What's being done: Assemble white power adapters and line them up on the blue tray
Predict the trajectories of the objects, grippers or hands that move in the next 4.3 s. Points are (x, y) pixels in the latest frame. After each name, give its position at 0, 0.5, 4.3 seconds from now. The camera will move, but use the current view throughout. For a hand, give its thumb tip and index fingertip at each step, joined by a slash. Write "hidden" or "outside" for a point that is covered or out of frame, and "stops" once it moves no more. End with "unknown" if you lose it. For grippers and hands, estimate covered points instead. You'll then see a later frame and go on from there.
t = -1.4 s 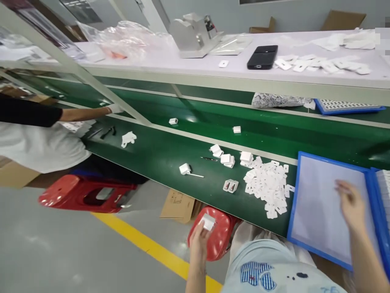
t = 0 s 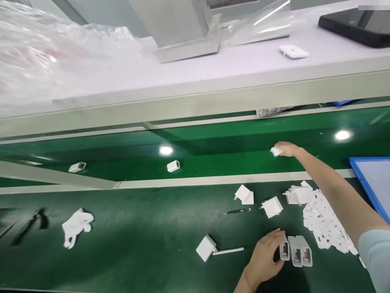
white power adapter: (284, 248) (286, 244) (275, 253)
white power adapter: (276, 151) (353, 258) (312, 253)
left hand: (282, 260)/(289, 240) (294, 259)/(292, 236) (270, 257)/(271, 233)
right hand: (280, 155)/(274, 149) (336, 226)/(331, 208) outside

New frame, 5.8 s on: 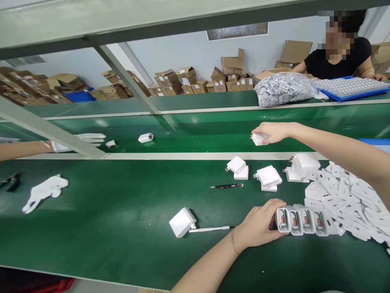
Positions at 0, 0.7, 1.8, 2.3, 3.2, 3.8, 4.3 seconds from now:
white power adapter: (283, 220) (286, 220) (282, 217) (283, 218) (284, 218) (287, 220) outside
white adapter cover plate: hidden (327, 184) (287, 218) (287, 220) (284, 216) (285, 214) hidden
left hand: (290, 237)/(288, 207) (291, 242)/(290, 206) (292, 233)/(287, 203) (293, 235)/(287, 203) (293, 224)/(287, 203) (296, 227)/(284, 203) (327, 271)/(357, 242)

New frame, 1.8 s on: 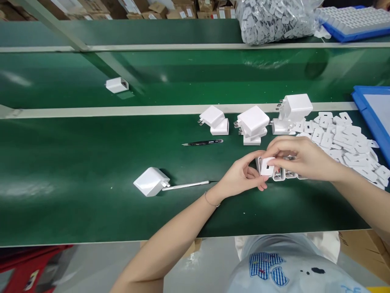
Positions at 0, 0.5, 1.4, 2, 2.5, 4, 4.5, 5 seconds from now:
white power adapter: (263, 166) (263, 167) (265, 167) (267, 167) (364, 219) outside outside (372, 94)
left hand: (272, 180)/(269, 155) (273, 181)/(269, 155) (274, 172)/(269, 155) (276, 175)/(266, 155) (306, 207)/(368, 170) outside/(383, 174) unknown
right hand: (268, 164)/(263, 166) (267, 163)/(262, 165) (268, 157)/(269, 157) (264, 163)/(265, 157) (328, 211)/(328, 169) outside outside (367, 92)/(372, 89)

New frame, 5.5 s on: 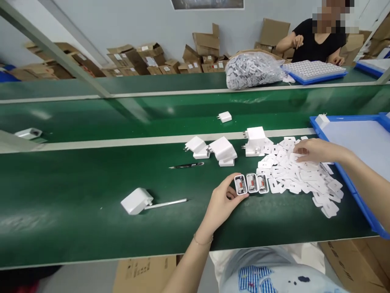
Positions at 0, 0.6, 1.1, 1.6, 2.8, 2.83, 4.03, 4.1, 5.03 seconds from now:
white power adapter: (240, 185) (260, 217) (267, 220) (269, 223) (278, 201) (280, 202) (325, 126) (325, 124) hidden
white power adapter: (225, 117) (225, 117) (225, 117) (225, 117) (225, 117) (225, 117) (225, 117) (225, 117) (302, 115)
white adapter cover plate: (297, 155) (272, 205) (273, 212) (270, 210) hidden hidden hidden hidden hidden
left hand: (247, 192)/(242, 176) (267, 235)/(270, 192) (267, 229)/(257, 196) (262, 226)/(259, 200) (286, 224)/(269, 186) (287, 224)/(270, 186) unknown
right hand: (297, 161)/(296, 157) (284, 196)/(262, 215) (283, 205)/(257, 222) (282, 218)/(255, 209) (291, 221)/(278, 179) (292, 221)/(277, 182) (327, 120)/(327, 117) (327, 117)/(327, 115) (297, 127)/(283, 107)

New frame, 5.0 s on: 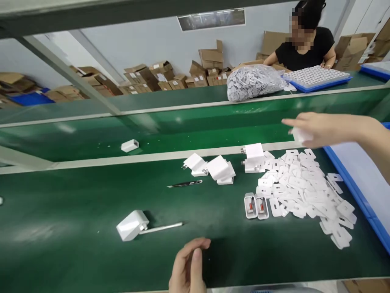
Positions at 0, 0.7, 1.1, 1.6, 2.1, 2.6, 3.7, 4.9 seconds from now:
white power adapter: (302, 134) (270, 257) (260, 266) (261, 252) (263, 252) (268, 261) (284, 269) (287, 263)
white adapter cover plate: hidden (295, 181) (288, 207) (267, 255) (270, 255) (272, 255) hidden hidden
right hand: (298, 141)/(282, 120) (295, 187)/(289, 180) (296, 208)/(281, 204) (278, 258)/(268, 256) (279, 258)/(268, 253) (272, 261)/(261, 246) outside/(278, 266) (300, 277)/(282, 276)

